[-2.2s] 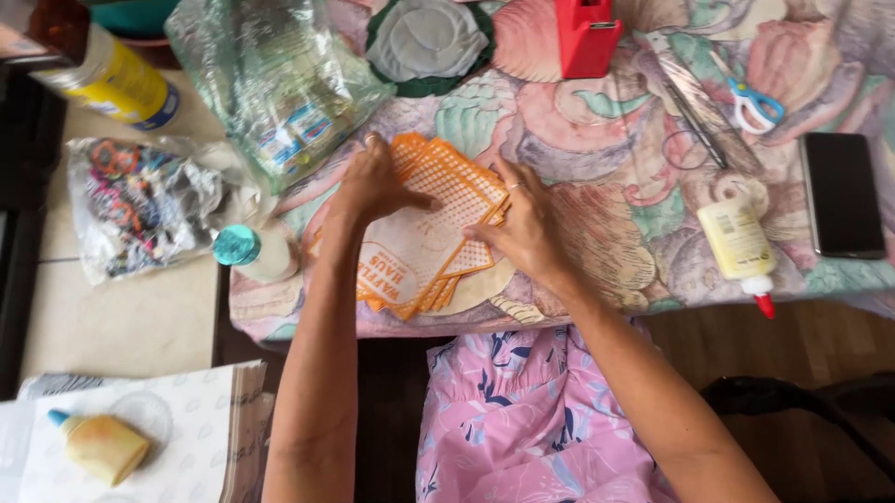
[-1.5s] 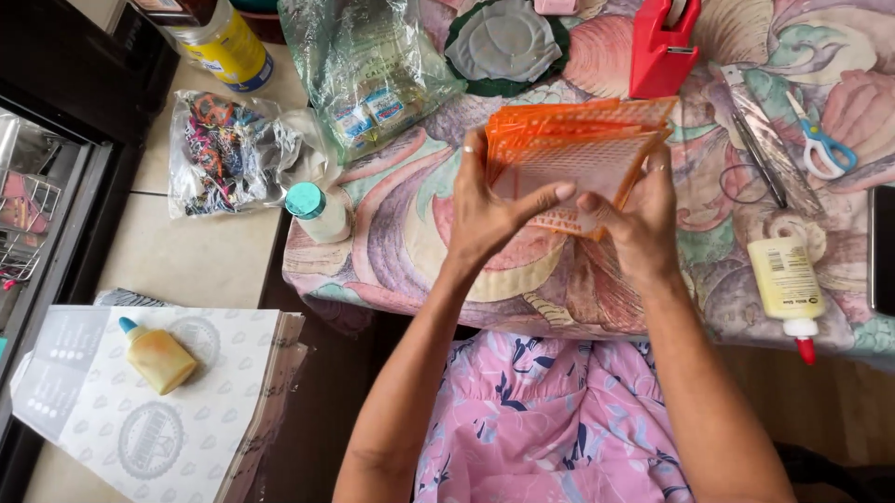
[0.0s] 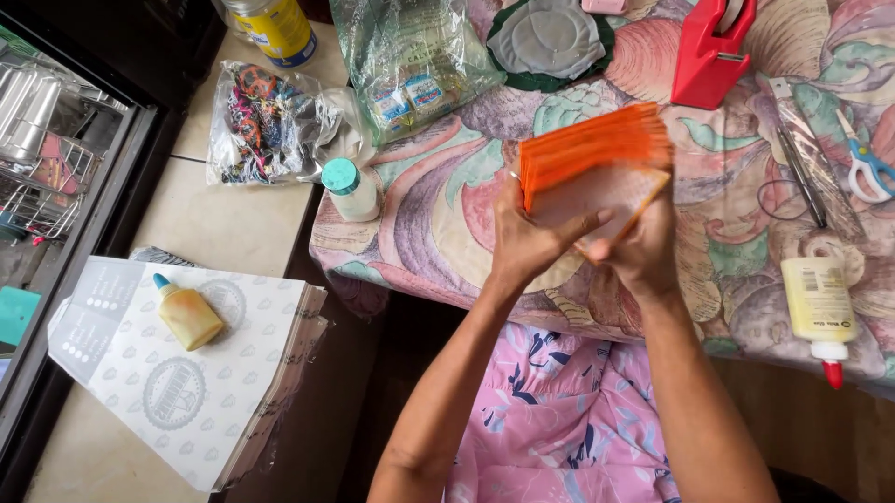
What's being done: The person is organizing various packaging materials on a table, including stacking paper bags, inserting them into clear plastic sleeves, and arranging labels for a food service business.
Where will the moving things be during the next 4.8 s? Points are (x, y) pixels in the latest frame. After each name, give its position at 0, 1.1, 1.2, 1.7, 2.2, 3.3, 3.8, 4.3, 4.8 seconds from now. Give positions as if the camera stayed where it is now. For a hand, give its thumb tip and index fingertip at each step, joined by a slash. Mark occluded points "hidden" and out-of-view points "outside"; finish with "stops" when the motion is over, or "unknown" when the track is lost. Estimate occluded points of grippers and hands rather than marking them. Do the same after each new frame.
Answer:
stack of orange and white waffle paper bags: (594, 170) (541, 198) (542, 205) (500, 191) stops
small white bottle with teal cap: (350, 189) (350, 189) (350, 198) (455, 227) (417, 208) (349, 185) (454, 214) (452, 197) (452, 197)
folded white paper sheets: hidden hidden hidden hidden hidden (379, 128) (394, 152) (410, 130) (507, 101)
left hand: (602, 219)/(551, 167) (410, 185)/(404, 182) (353, 172)/(322, 168) (468, 238)/(429, 168) (378, 176)/(367, 176) (360, 171)/(317, 148) (466, 213)/(440, 187) (397, 180)/(394, 172) (331, 182)/(295, 131)
right hand: (573, 264)/(627, 140) (562, 199)/(562, 181) (561, 203)/(563, 194) (420, 157)/(415, 155) (359, 147)/(386, 163) (395, 110)/(389, 117) (437, 152)/(423, 148) (462, 117)/(449, 123) (595, 97)/(566, 93)

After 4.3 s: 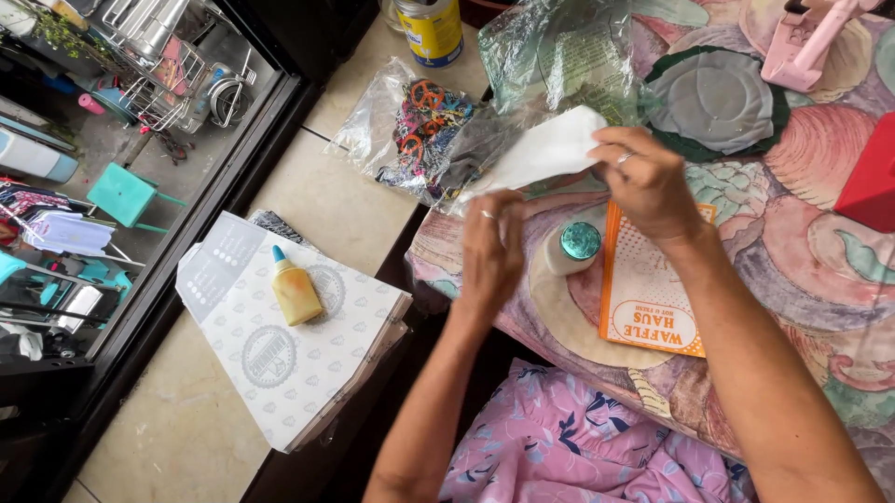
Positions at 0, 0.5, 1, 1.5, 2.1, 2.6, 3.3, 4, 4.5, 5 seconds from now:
folded white paper sheets: (543, 154) (656, 150) (672, 165) stops
white paper label marked 40 PCS: hidden hidden (483, 171) hidden hidden (462, 174) (457, 183) (608, 138) (658, 278) (664, 269)
left hand: (523, 211)/(523, 203) (443, 180)/(427, 125) (434, 178)/(448, 166) (476, 215)/(452, 182) (462, 213)/(456, 200) (419, 165)/(426, 167) (403, 181)/(418, 170) (432, 214)/(426, 202) (617, 294)/(616, 286) (645, 312)/(650, 279)
right hand: (603, 157)/(589, 161) (763, 177)/(730, 164) (566, 172)/(520, 178) (495, 180)/(498, 189) (499, 169)/(501, 181) (499, 167)/(504, 179) (480, 152)/(486, 165) (677, 61)/(665, 71) (681, 203)/(679, 203) (721, 242)/(737, 256)

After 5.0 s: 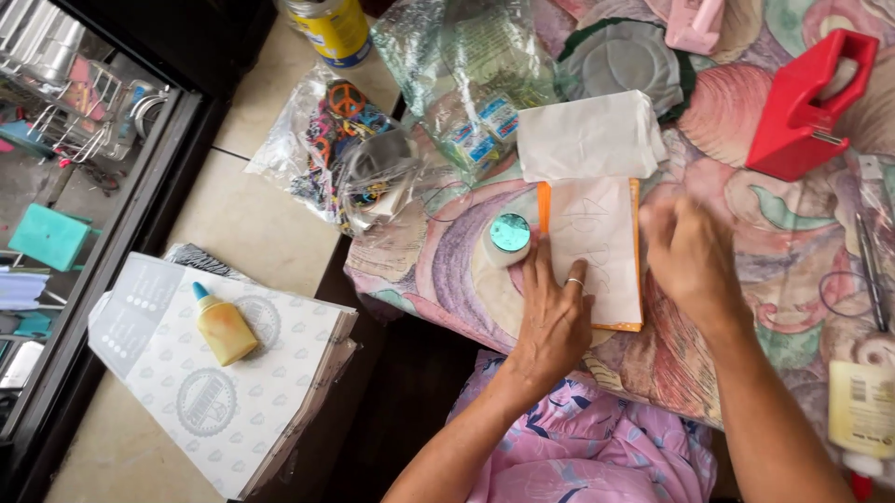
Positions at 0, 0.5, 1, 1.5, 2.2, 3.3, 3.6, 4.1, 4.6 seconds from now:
stack of orange and white waffle paper bags: (590, 256) (589, 252) (659, 247) (647, 256) (663, 288) (670, 290) (662, 289) stops
white paper label marked 40 PCS: (594, 249) (590, 245) (673, 266) (664, 285) (671, 295) stops
left hand: (583, 293)/(582, 261) (575, 293)/(574, 259) (432, 242)/(428, 241) (400, 180)/(399, 177) (341, 193)/(336, 208) (373, 214)/(374, 219) (335, 222)/(338, 219) (367, 217)/(368, 157) (351, 213)/(365, 183)
right hand: (646, 213)/(663, 224) (593, 240)/(613, 228) (695, 269)/(712, 238) (684, 279)/(692, 251) (673, 290)/(671, 252) (675, 294)/(680, 257) (669, 292)/(705, 221) (394, 218)/(357, 207) (390, 213)/(394, 213)

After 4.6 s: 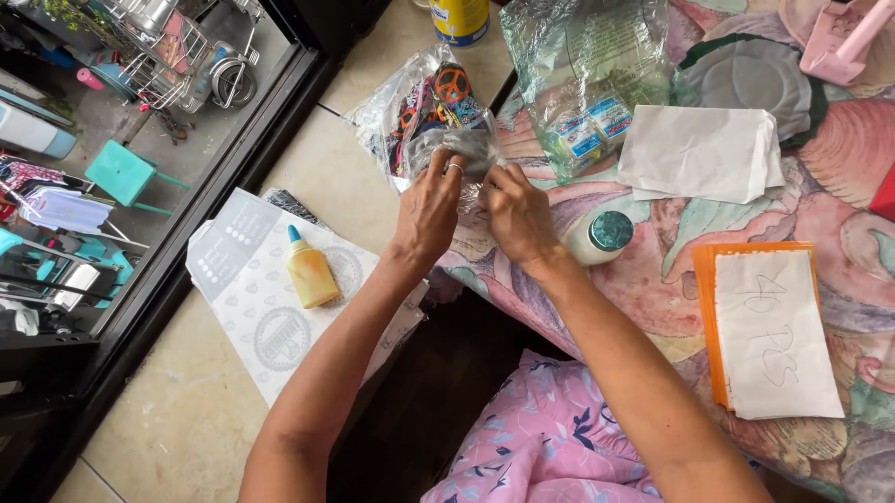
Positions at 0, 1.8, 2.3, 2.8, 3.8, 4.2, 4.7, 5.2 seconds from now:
clear plastic sleeve: hidden (530, 158) (729, 262) outside (815, 342) (757, 331) (776, 326) (764, 369)
clear bag of colorful bands and trinkets: (434, 123) (425, 126) (430, 138) (422, 118) (452, 144) stops
left hand: (441, 192)/(461, 166) (455, 177)/(449, 199) (461, 221)/(503, 173) (488, 199)/(456, 155) (797, 356)/(767, 342) (647, 312)/(653, 321) (781, 408)/(788, 413) (827, 349)/(808, 354)
right hand: (477, 200)/(481, 200) (565, 139)/(584, 128) unknown

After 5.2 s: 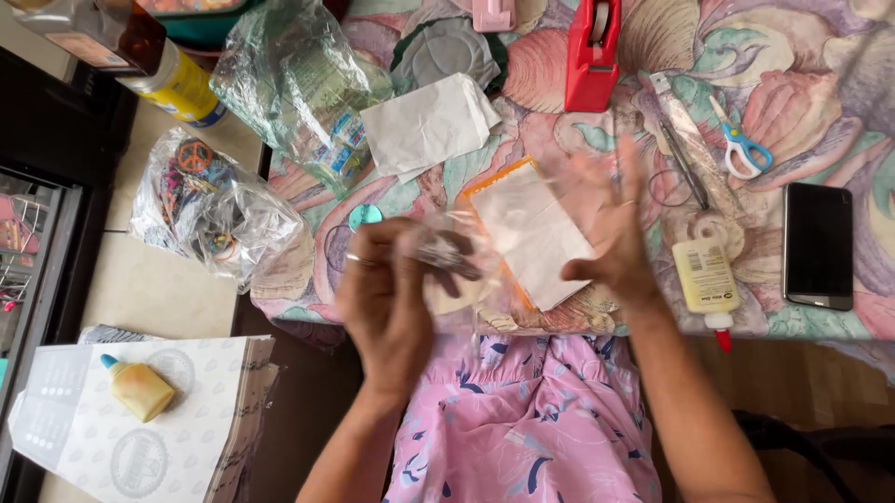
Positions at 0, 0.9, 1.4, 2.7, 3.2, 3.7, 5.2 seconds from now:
stack of orange and white waffle paper bags: (524, 233) (524, 233) (524, 233) (594, 204) (553, 204) (672, 183) (578, 222)
white paper label marked 40 PCS: (533, 236) (533, 236) (533, 236) (586, 238) (560, 232) (668, 198) (581, 221)
clear plastic sleeve: (468, 265) (415, 305) (463, 294) (404, 242) (437, 211) (496, 227) (589, 165)
left hand: (412, 236)/(420, 245) (514, 316)/(475, 295) (403, 304)/(417, 309) (515, 266)/(484, 202) (570, 224)/(553, 223) (545, 183)/(534, 158) (501, 213)/(515, 198)
right hand: (569, 272)/(630, 137) (492, 317)/(492, 308) (516, 266)/(548, 256) (564, 236)/(591, 200) (565, 265)/(568, 252) (696, 240)/(732, 276) (608, 265)/(621, 249)

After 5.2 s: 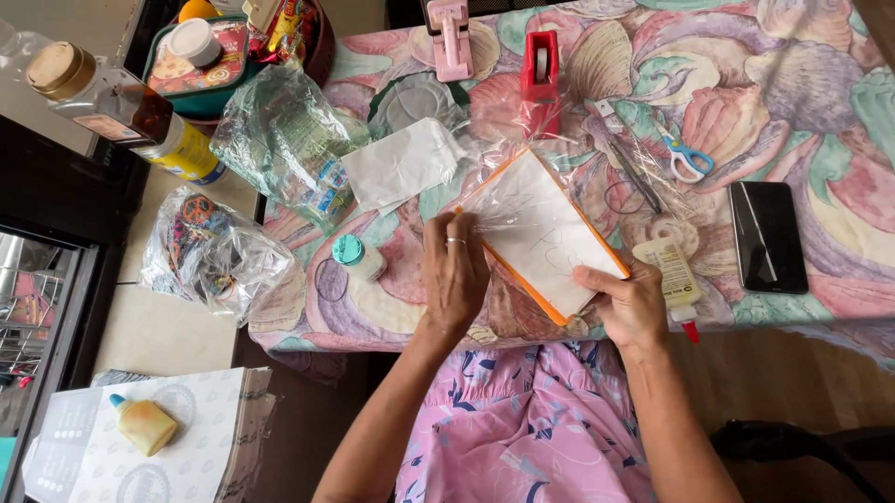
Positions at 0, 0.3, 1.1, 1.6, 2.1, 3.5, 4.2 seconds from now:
stack of orange and white waffle paper bags: (541, 235) (547, 224) (535, 228) (557, 205) (552, 249) (535, 215) (524, 244)
white paper label marked 40 PCS: (543, 233) (549, 222) (522, 239) (557, 205) (551, 279) (527, 237) hidden
clear plastic sleeve: (538, 182) (541, 196) (546, 207) (565, 218) (592, 267) (548, 189) (541, 244)
left hand: (466, 231)/(476, 216) (539, 302)/(559, 291) (625, 304)/(633, 311) (556, 327)/(572, 316) (517, 258)/(560, 169) (527, 193)/(524, 162) (447, 257)/(437, 237)
right hand: (573, 271)/(582, 256) (572, 264)/(583, 258) (565, 273)/(578, 284) (602, 270)/(598, 253) (568, 258)/(558, 235) (551, 231)/(604, 118) (657, 236)/(649, 248)

